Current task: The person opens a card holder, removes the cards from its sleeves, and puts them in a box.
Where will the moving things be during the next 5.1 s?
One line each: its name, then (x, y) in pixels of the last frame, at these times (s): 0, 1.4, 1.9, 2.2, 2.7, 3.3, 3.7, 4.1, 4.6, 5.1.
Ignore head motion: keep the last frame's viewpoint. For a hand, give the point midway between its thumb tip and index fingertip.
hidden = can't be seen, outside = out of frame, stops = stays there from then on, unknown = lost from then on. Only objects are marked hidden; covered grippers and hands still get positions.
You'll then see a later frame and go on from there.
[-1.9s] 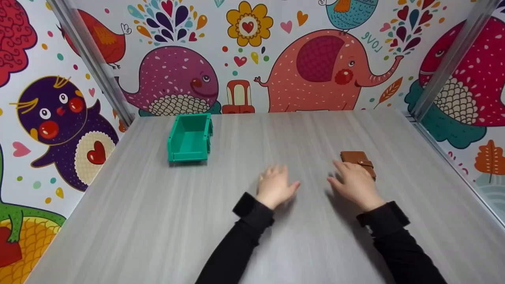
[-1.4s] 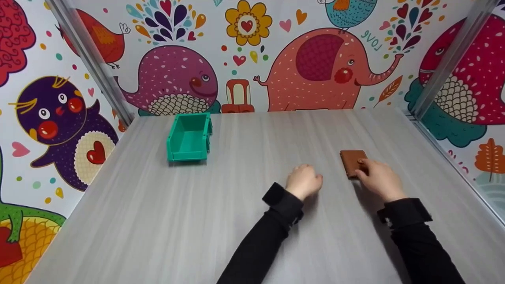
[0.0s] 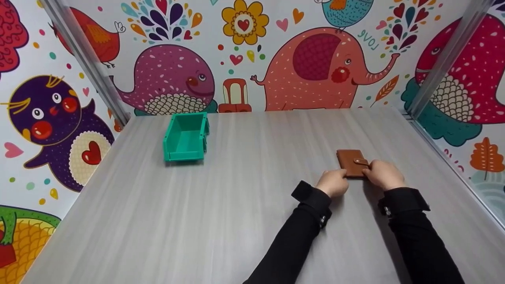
brown leather card holder: (352, 163) (341, 168) (322, 167) (308, 168) (292, 170) (284, 173) stops
left hand: (346, 181) (327, 175) (308, 174) (294, 176) (278, 181) (271, 183) stops
right hand: (367, 176) (352, 183) (333, 181) (319, 181) (304, 183) (296, 184) (295, 185) (296, 185) (297, 183) (291, 173)

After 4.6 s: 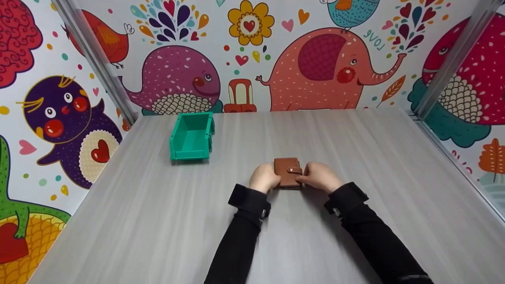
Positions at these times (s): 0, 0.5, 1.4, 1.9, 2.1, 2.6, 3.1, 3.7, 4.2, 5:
right hand: (301, 182) (295, 172) (292, 172) (293, 171) (294, 172) (294, 172) (295, 171) (304, 166) (312, 169) (317, 173)

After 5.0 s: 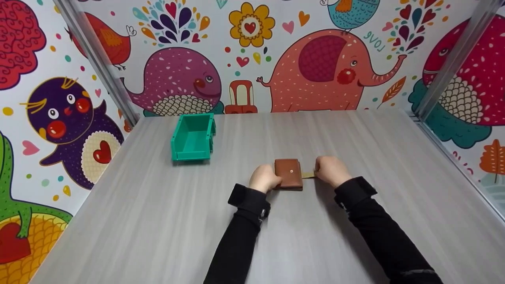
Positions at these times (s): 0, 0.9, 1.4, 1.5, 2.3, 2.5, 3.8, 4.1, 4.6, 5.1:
brown leather card holder: (289, 174) (289, 174) (292, 175) (295, 174) (293, 165) (294, 165) (294, 171) (293, 174) (288, 175) (286, 176)
left hand: (277, 183) (276, 182) (286, 175) (288, 175) (296, 178) (298, 180) (293, 180) (288, 177) (278, 176) (268, 176)

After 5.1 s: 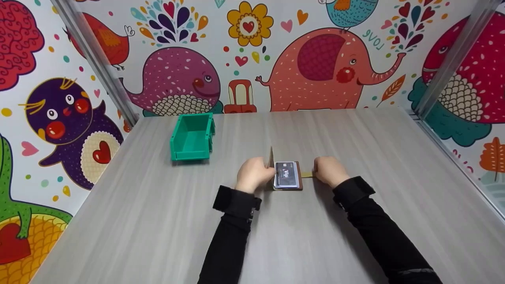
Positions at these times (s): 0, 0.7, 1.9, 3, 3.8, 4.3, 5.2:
brown leather card holder: (285, 175) (280, 174) (276, 175) stops
left hand: (267, 175) (255, 180) (249, 187) (248, 189) (249, 188) (249, 189) (249, 184)
right hand: (316, 175) (317, 175) (317, 175) (309, 171) (296, 175) (295, 176) (294, 179)

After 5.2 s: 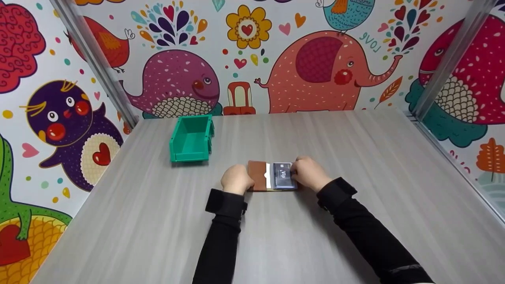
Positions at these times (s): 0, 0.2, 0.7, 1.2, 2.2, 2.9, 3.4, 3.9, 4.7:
left hand: (248, 185) (252, 180) (263, 176) (269, 180) stops

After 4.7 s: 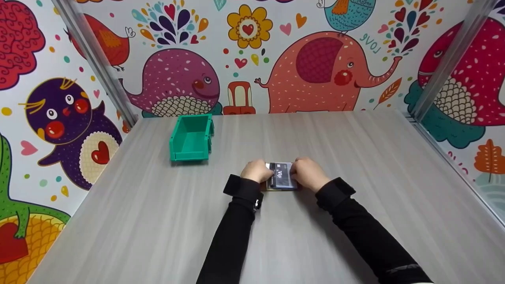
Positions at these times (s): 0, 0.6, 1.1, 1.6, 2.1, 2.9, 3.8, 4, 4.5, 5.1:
black VIP card: (279, 174) (279, 174) (278, 174) (267, 173) (257, 171) (222, 153) (199, 140) (195, 138) (193, 135) (198, 140)
left hand: (268, 177) (268, 176) (267, 176) (257, 174) (249, 175) (213, 157) (191, 144) (188, 144) stops

